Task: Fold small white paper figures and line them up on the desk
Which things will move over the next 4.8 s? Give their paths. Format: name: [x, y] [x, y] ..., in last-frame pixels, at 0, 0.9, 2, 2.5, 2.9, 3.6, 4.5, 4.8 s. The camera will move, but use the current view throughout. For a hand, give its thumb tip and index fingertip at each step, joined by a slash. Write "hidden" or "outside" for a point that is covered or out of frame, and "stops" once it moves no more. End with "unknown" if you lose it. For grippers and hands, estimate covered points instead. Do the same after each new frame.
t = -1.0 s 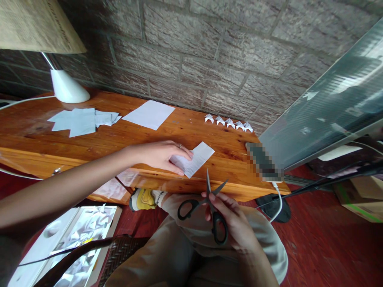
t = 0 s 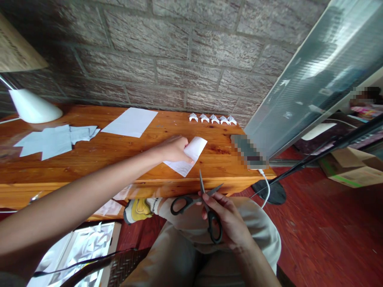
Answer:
black-handled scissors: [203, 197] [205, 206] [196, 192] [196, 189] [197, 189] [205, 189] [224, 188] [224, 180]
white rectangular paper strip: [193, 154] [191, 167] [196, 167] [201, 166] [200, 166] [201, 166] [200, 166] [173, 149]
white paper with red stamp: [175, 164] [178, 160] [170, 153] [170, 154] [169, 153] [169, 153] [170, 153] [145, 144]
left hand: [194, 164]/[187, 154] [198, 156]/[199, 153] [191, 169]/[205, 162] [189, 175]/[204, 166] [190, 175]/[203, 166] [190, 175]/[203, 165] [188, 175]/[203, 165] [170, 154]/[175, 140]
right hand: [205, 193]/[200, 199] [208, 200]/[203, 205] [198, 187]/[192, 191] [198, 183]/[192, 187] [201, 184]/[193, 191] [208, 182]/[202, 189] [226, 182]/[219, 183] [227, 173]/[219, 176]

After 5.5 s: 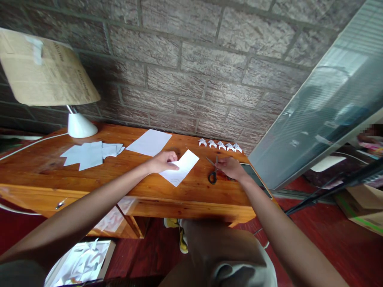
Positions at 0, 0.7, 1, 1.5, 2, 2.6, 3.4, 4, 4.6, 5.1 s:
black-handled scissors: [216, 167] [218, 170] [218, 170] [218, 170] [218, 170] [204, 169] [154, 156] [137, 160] stops
white rectangular paper strip: [183, 167] [172, 136] [165, 137] [126, 128] [92, 151] hidden hidden hidden hidden hidden
white paper with red stamp: [168, 174] [166, 150] [159, 150] [166, 154] [160, 157] [155, 132] [169, 122] [187, 150] [185, 153] [186, 147]
left hand: [181, 170]/[177, 163] [167, 136]/[169, 136] [162, 138]/[160, 138] [122, 132]/[121, 132] [106, 139]/[91, 131] [152, 126]/[155, 129] [168, 116]/[168, 117] [186, 133]/[186, 136] [182, 130]/[181, 132] [185, 133]/[184, 135]
right hand: [216, 165]/[218, 169] [171, 155]/[171, 152] [169, 153]/[169, 153] [174, 159]/[174, 162] [173, 160]/[175, 165] [202, 174]/[198, 167] [162, 166]/[157, 165] [192, 146]/[192, 148] [192, 149]/[191, 150] [194, 146]/[192, 147]

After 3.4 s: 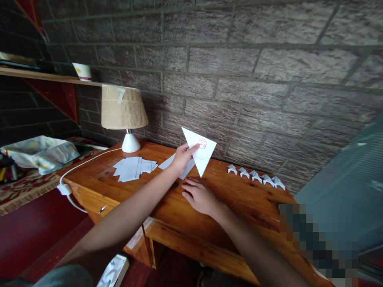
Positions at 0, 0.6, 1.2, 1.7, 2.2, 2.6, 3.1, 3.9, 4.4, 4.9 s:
black-handled scissors: [183, 183] [167, 184] stops
white paper with red stamp: [200, 149] [215, 178] [213, 182] [214, 175] [215, 180] [227, 167] [231, 169] [228, 165] [219, 177] [222, 176]
left hand: [200, 144]/[200, 144] [216, 161]/[215, 163] [212, 157]/[210, 158] [215, 161]/[213, 161] [216, 163]/[214, 159] [222, 185]/[222, 161] [223, 176]/[224, 165] [218, 170]/[216, 163] [212, 171]/[214, 166] [211, 164]/[212, 161]
right hand: [188, 193]/[184, 190] [222, 176]/[221, 177] [221, 179]/[219, 179] [224, 176]/[221, 176] [223, 180]/[220, 179] [230, 172]/[230, 170] [233, 170]/[230, 171] [241, 164]/[237, 165] [225, 180]/[223, 174] [232, 177]/[229, 173]

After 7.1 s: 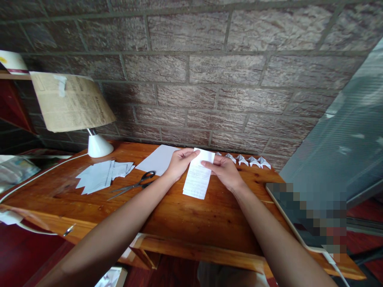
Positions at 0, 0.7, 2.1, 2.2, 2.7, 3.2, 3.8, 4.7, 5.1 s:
white paper with red stamp: [199, 174] [199, 173] [201, 173] [199, 173] [196, 167] [191, 160] [191, 157] [189, 155] [195, 166]
left hand: [200, 152]/[200, 154] [200, 152]/[199, 158] [200, 153]/[200, 158] [199, 152]/[198, 159] [194, 148]/[193, 155] [185, 143]/[185, 148] [183, 142]/[182, 148] [180, 140]/[180, 143] [191, 147]/[191, 151]
right hand: [203, 162]/[200, 156] [205, 159]/[201, 156] [212, 152]/[210, 154] [211, 153]/[208, 155] [200, 163]/[197, 166] [196, 168]/[195, 169] [196, 169]/[195, 169] [199, 166]/[200, 168] [202, 164]/[200, 162]

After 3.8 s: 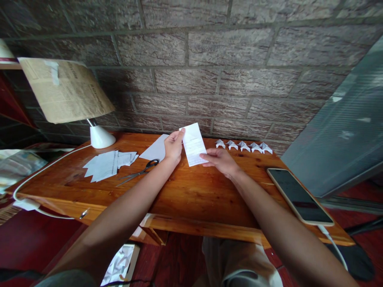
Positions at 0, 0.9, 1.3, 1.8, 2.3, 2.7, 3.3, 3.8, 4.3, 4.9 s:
white paper with red stamp: [194, 144] [192, 142] [198, 152] [202, 154] [204, 154] [204, 158] [202, 158] [203, 158] [205, 154] [207, 157]
left hand: [185, 129]/[185, 135] [183, 127]/[182, 131] [193, 134]/[193, 138] [197, 136]/[198, 136] [200, 139]/[200, 139] [201, 140]/[202, 139] [201, 139]/[201, 139] [201, 139]/[201, 141] [205, 144]/[205, 148] [207, 147]/[206, 153]
right hand: [199, 155]/[198, 155] [202, 152]/[203, 154] [206, 150]/[203, 148] [207, 150]/[206, 150] [208, 149]/[207, 148] [208, 149]/[205, 147] [208, 148]/[204, 148] [214, 142]/[213, 144] [213, 143]/[212, 146] [220, 137]/[218, 137]

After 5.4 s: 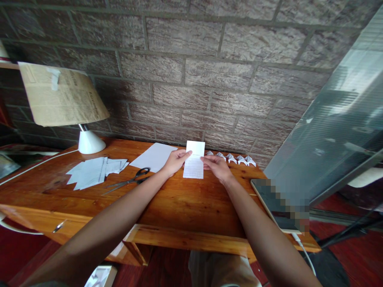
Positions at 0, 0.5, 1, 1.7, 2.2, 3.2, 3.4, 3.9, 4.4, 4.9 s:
white paper with red stamp: [194, 159] [195, 157] [193, 155] [194, 151] [195, 152] [196, 158] [197, 160] [195, 166] stops
right hand: [201, 158]/[200, 159] [199, 160]/[196, 162] [196, 164]/[195, 168] [197, 164]/[197, 164] [196, 164]/[195, 164] [201, 158]/[199, 156] [202, 157]/[201, 154] [202, 157]/[201, 156] [200, 160]/[199, 156] [200, 161]/[200, 157]

